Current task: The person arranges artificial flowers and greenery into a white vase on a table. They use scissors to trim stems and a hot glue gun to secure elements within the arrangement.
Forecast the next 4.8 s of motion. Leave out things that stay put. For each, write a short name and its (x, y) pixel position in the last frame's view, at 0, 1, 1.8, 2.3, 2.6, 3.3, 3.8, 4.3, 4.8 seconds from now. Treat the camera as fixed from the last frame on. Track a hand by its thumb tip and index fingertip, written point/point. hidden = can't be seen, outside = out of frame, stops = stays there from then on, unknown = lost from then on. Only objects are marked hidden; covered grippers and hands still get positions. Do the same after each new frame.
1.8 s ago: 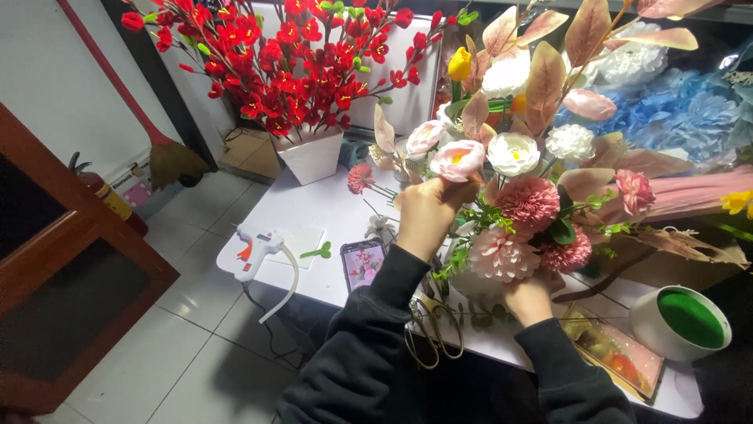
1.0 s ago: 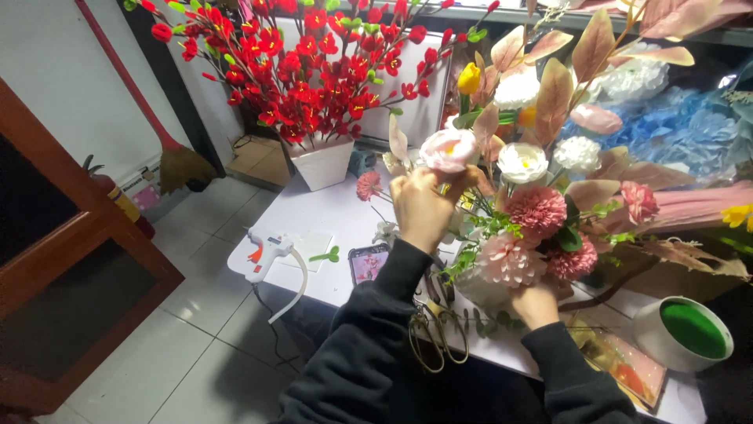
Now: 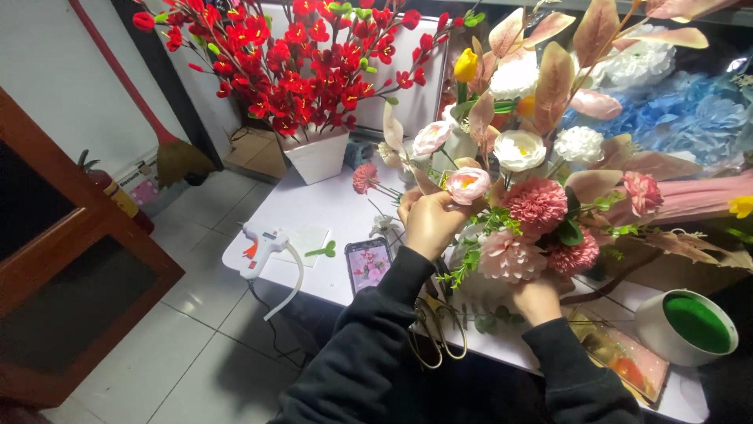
left hand: (480, 206)/(470, 207) (470, 238)/(462, 230) (477, 227)/(471, 235) (478, 221)/(471, 227) (477, 228)/(471, 231) (488, 231)/(474, 216) (474, 245)/(462, 231) (479, 236)/(469, 231) (480, 236)/(468, 223)

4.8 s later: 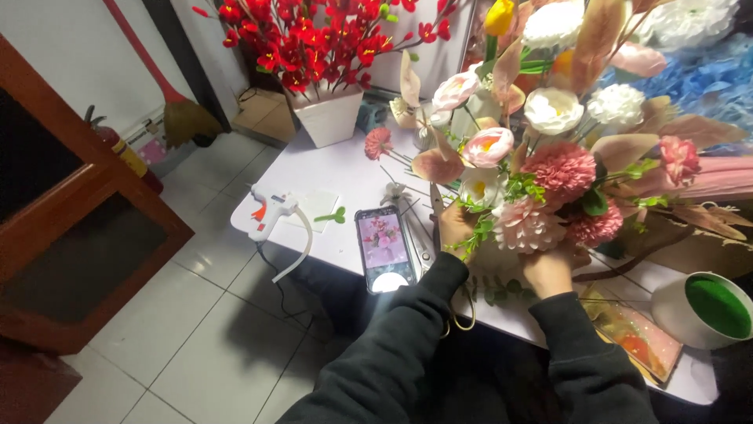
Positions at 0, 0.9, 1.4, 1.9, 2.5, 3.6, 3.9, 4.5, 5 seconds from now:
dusty pink leaf sprig with cream buds: (408, 106) (408, 106) (408, 106) (408, 106) (429, 110) (433, 93) (433, 92) (424, 108) (413, 114)
left hand: (500, 212)/(488, 198) (486, 205)/(484, 195) (488, 204)/(480, 190) (476, 209)/(481, 207) (451, 163)/(453, 159) (487, 115)/(476, 111) (492, 117)/(481, 110) (427, 158)/(432, 160) (464, 196)/(459, 194)
right hand: (532, 275)/(532, 260) (531, 272)/(530, 256) (531, 271)/(530, 254) (530, 268)/(529, 252) (533, 268)/(531, 250) (535, 262)/(534, 243) stops

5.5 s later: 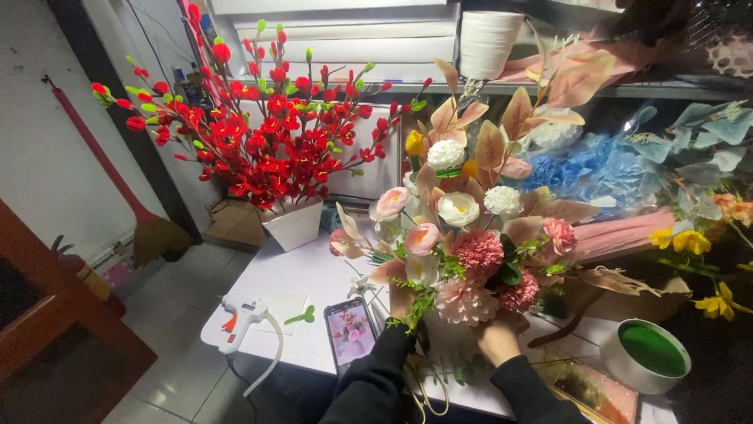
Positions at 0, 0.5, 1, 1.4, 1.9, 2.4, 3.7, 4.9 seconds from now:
dusty pink leaf sprig with cream buds: (352, 240) (352, 231) (347, 241) (354, 219) (362, 227) (368, 235) (354, 242) (335, 230)
left hand: (421, 279)/(413, 270) (428, 273)/(423, 264) (426, 270)/(421, 260) (417, 268)/(412, 258) (376, 241)/(384, 233) (384, 255)/(388, 248) (386, 259)/(382, 252) (409, 318)/(404, 309)
right hand: (495, 332)/(489, 312) (493, 331)/(486, 312) (495, 332)/(488, 314) (493, 328)/(484, 311) (496, 333)/(485, 318) (499, 342)/(486, 329) (492, 329)/(479, 313) (488, 325)/(475, 310)

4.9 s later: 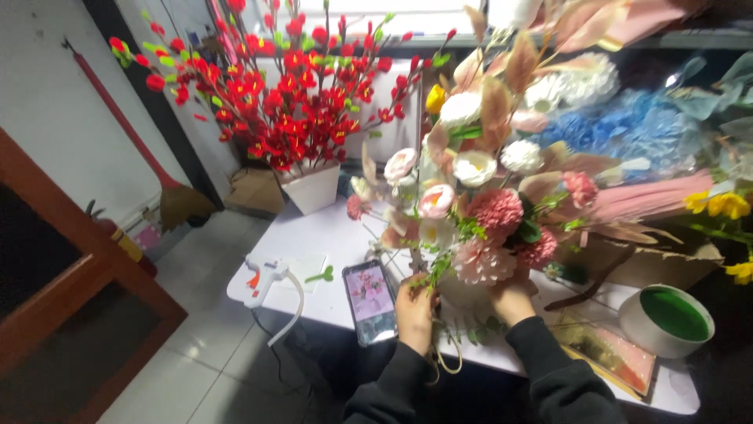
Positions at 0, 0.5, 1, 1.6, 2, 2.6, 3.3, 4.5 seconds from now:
dusty pink leaf sprig: hidden (610, 230) (593, 230) (568, 229) (571, 228) (583, 217) (574, 241) (578, 228)
left hand: (430, 284)/(425, 275) (459, 286)/(430, 259) (468, 277)/(455, 274) (468, 281)/(454, 281) (462, 276)/(469, 283) (458, 279)/(457, 280) (460, 281)/(452, 283) (468, 283)/(455, 277)
right hand: (509, 294)/(496, 279) (554, 262)/(554, 258) (553, 226)/(561, 228) (538, 242)/(541, 248) (531, 226)/(529, 222) (542, 244)/(542, 244) (535, 246)/(532, 243) (540, 242)/(556, 229)

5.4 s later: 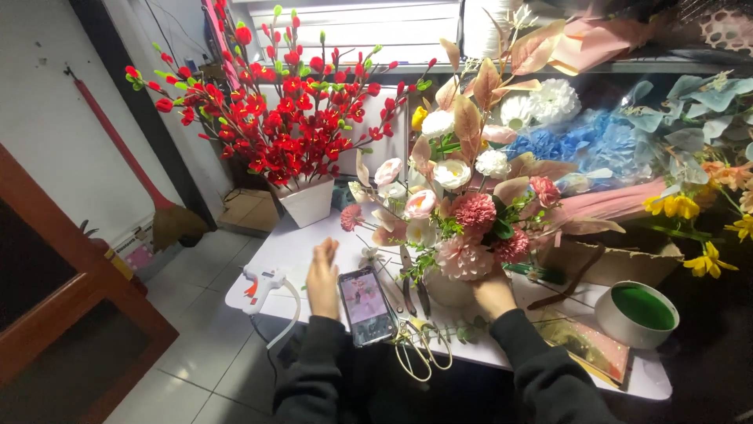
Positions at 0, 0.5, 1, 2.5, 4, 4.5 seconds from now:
left hand: (330, 258)/(328, 241) (298, 275)/(308, 270) (344, 262)/(338, 245) (401, 283)/(396, 262) (409, 286)/(409, 269) (413, 292)/(414, 277)
right hand: (456, 270)/(477, 250) (473, 297)/(486, 283) (521, 190)/(519, 166) (521, 137)/(513, 126) (513, 162)/(506, 163) (529, 153)/(521, 157)

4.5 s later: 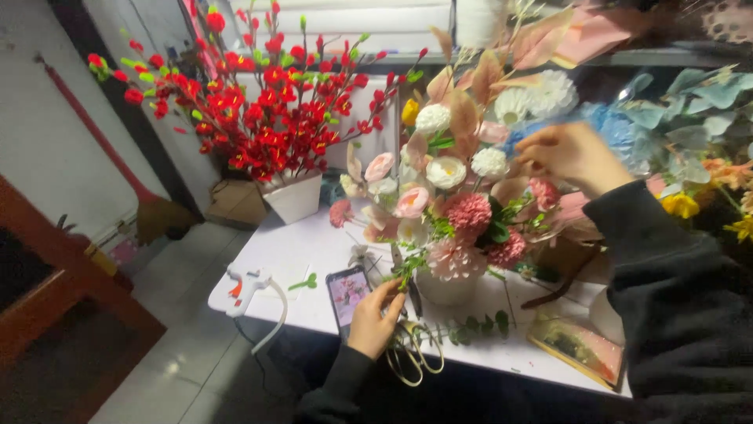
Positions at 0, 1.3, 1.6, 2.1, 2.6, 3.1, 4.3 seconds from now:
pale pink peony bud stem: (492, 132) (529, 142) (514, 139) (490, 132) stops
left hand: (402, 298)/(403, 282) (448, 292)/(438, 294) (448, 290)/(434, 291) (437, 290)/(429, 289) (439, 293)/(439, 294) (457, 314)/(422, 273) (449, 326)/(420, 288)
right hand: (525, 153)/(516, 157) (496, 181)/(503, 177) (492, 175)/(499, 172) (503, 164)/(504, 161) (496, 200)/(507, 189) (513, 223)/(519, 206) (515, 276)/(513, 261)

